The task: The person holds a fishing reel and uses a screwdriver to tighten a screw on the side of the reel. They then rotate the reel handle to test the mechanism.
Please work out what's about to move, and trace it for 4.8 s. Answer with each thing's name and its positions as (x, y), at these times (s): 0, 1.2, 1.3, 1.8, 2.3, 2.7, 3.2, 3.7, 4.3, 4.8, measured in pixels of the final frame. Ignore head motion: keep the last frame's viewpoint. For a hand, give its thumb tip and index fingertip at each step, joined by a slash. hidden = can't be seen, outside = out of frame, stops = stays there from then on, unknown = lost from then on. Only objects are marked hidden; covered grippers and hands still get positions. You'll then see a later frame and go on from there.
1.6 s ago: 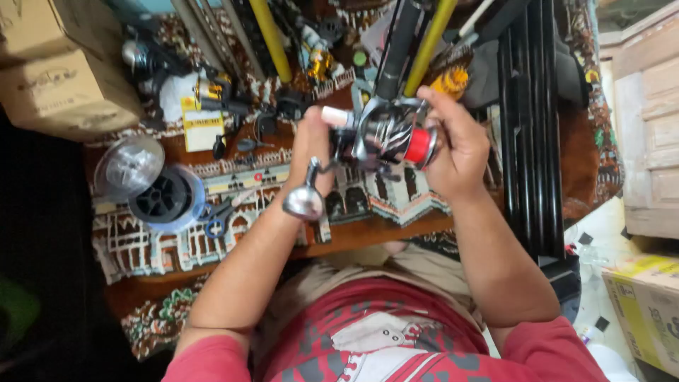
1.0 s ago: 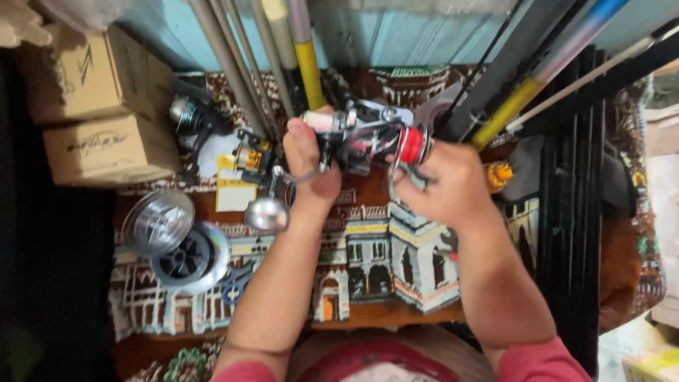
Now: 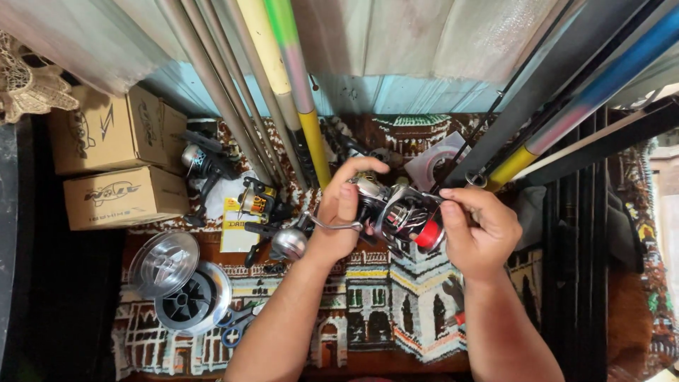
silver spinning reel with red line: (395, 212) (378, 186) (379, 186) (398, 209) (397, 213) (375, 192) (364, 191) (396, 212) (395, 205) (427, 216)
left hand: (346, 181)/(384, 169) (362, 191)/(341, 166) (361, 194)/(342, 164) (388, 214)/(375, 181) (376, 213)/(369, 182) (353, 204)/(339, 176) (336, 206)/(331, 176) (394, 231)/(367, 187) (387, 226)/(371, 169) (434, 260)/(436, 257)
right hand: (444, 200)/(442, 194) (405, 211)/(412, 218) (403, 213)/(409, 216) (442, 206)/(454, 197) (438, 202)/(433, 196) (402, 215)/(417, 221) (397, 214)/(402, 218) (436, 215)/(456, 208) (429, 203)/(438, 190) (466, 196)/(473, 190)

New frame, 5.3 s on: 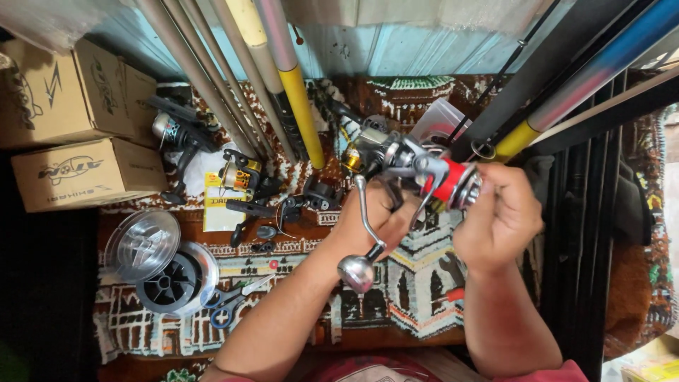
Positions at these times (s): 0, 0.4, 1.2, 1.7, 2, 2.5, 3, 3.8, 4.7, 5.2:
silver spinning reel with red line: (412, 167) (399, 147) (417, 173) (428, 168) (433, 179) (403, 146) (432, 184) (433, 170) (404, 156) (433, 173)
left hand: (418, 203)/(405, 225) (397, 175)/(378, 200) (405, 191)/(398, 201) (393, 178)/(380, 190) (398, 200)/(388, 207) (392, 165)/(376, 179) (408, 185)/(391, 187) (393, 173)/(378, 195) (387, 173)/(380, 173) (392, 184)/(379, 197)
right hand: (484, 177)/(468, 175) (421, 182)/(436, 187) (448, 167)/(467, 159) (502, 188)/(524, 178) (487, 157)/(501, 147) (436, 195)/(449, 186) (514, 171)/(507, 157) (490, 206)/(498, 195) (431, 181)/(447, 190) (486, 203)/(496, 189)

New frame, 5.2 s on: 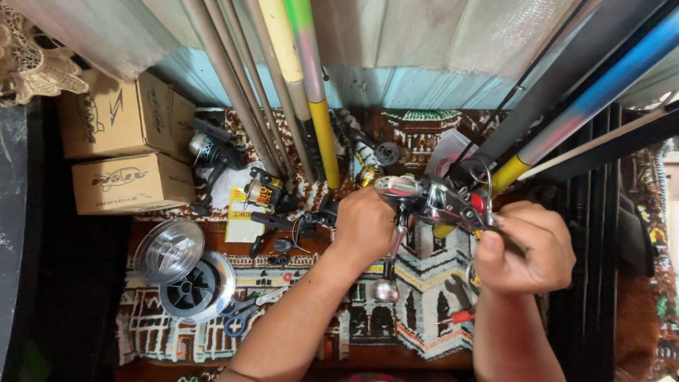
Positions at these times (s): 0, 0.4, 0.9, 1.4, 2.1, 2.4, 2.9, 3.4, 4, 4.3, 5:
silver spinning reel with red line: (437, 202) (430, 227) (408, 188) (411, 192) (411, 199) (408, 192) (433, 208) (427, 230) (454, 231) (453, 229) (431, 210)
clear plastic case of red fishing line: (449, 154) (449, 154) (449, 154) (449, 154) (449, 154) (449, 154) (457, 270) (443, 292) (457, 323) (465, 302) (434, 271)
left hand: (400, 211)/(388, 223) (409, 224)/(403, 221) (399, 208)/(386, 224) (394, 204)/(386, 221) (400, 205)/(388, 213) (395, 202)/(381, 219) (404, 216)/(397, 215) (422, 241)/(421, 243) (421, 233)/(398, 238) (420, 229)/(398, 236) (424, 224)/(419, 236)
right hand: (484, 229)/(494, 218) (488, 202)/(492, 199) (434, 211)/(455, 225) (439, 209)/(454, 231) (434, 220)/(450, 229) (425, 226)/(439, 226) (482, 253)/(494, 247) (477, 260)/(471, 240) (507, 289)/(497, 298) (518, 269)/(540, 269) (444, 274)/(453, 254)

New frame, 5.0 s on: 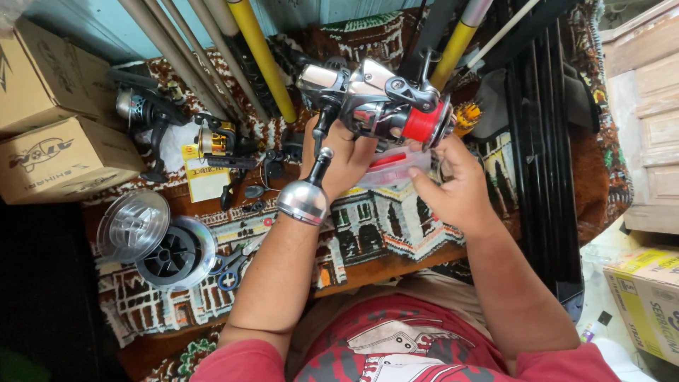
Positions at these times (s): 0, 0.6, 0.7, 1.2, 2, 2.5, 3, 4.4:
silver spinning reel with red line: (377, 104) (350, 104) (349, 104) (352, 102) (322, 91) (334, 103) (347, 114) (429, 150)
clear plastic case of red fishing line: (394, 168) (431, 186) (432, 186) (448, 177) (468, 163) (524, 97) (478, 64) (381, 85)
left hand: (372, 119)/(371, 137) (361, 127)/(369, 145) (361, 127)/(369, 142) (364, 124)/(366, 146) (355, 104)/(369, 101) (353, 124)/(363, 117) (356, 129)/(371, 139) (405, 158)/(376, 160)
right hand: (405, 172)/(409, 150) (458, 175)/(467, 160) (460, 175)/(463, 163) (479, 171)/(464, 147) (497, 159)/(494, 133) (554, 114)/(591, 78) (492, 78)/(504, 46) (517, 205)/(518, 117)

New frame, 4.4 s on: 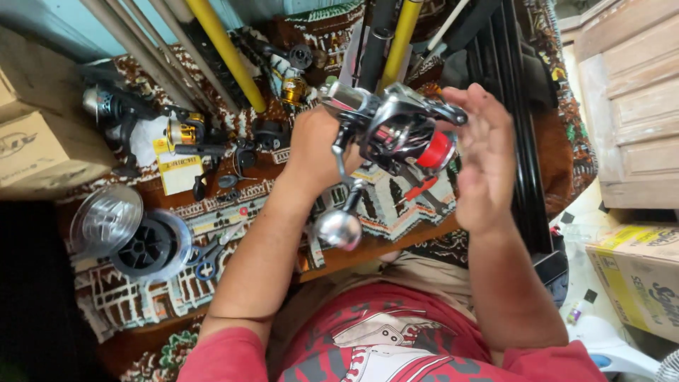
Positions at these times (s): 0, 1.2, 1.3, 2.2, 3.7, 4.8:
silver spinning reel with red line: (393, 127) (369, 206) (366, 208) (377, 214) (371, 212) (362, 199)
left hand: (370, 136)/(344, 141) (344, 195)/(350, 189) (343, 206)/(351, 194) (353, 213)/(360, 200) (345, 210)/(353, 199) (337, 194)/(344, 190)
right hand: (464, 166)/(464, 85) (417, 171)/(386, 165) (420, 127)/(416, 116) (397, 54)/(404, 47) (414, 63)/(421, 29) (404, 165)/(398, 145)

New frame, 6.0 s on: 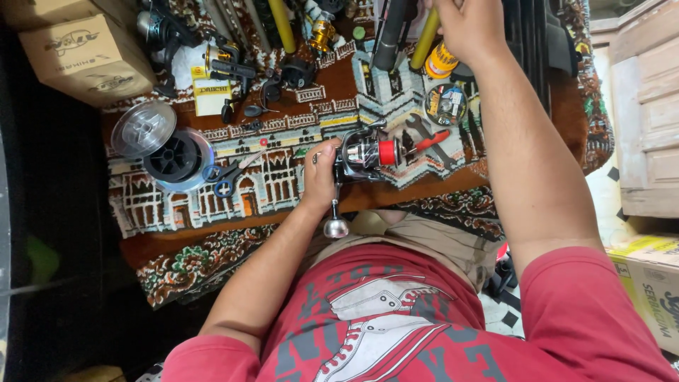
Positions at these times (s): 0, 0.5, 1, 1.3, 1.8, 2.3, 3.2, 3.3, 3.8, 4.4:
silver spinning reel with red line: (361, 154) (372, 163) (374, 160) (372, 150) (370, 153) (369, 154) (372, 152) (372, 152) (368, 147) (371, 141)
left hand: (330, 150)/(349, 152) (348, 151)/(355, 163) (348, 148)/(353, 162) (345, 141)/(348, 162) (344, 136)/(355, 160) (340, 137)/(356, 155) (342, 132)/(347, 152) stops
right hand: outside/(432, 8) outside/(438, 11) outside/(450, 20) (433, 105)/(420, 77) (387, 190)/(393, 130) (371, 196)/(386, 147) (391, 180)/(398, 175) (392, 176)/(401, 171) (397, 143)/(396, 141) (414, 154)/(390, 102)

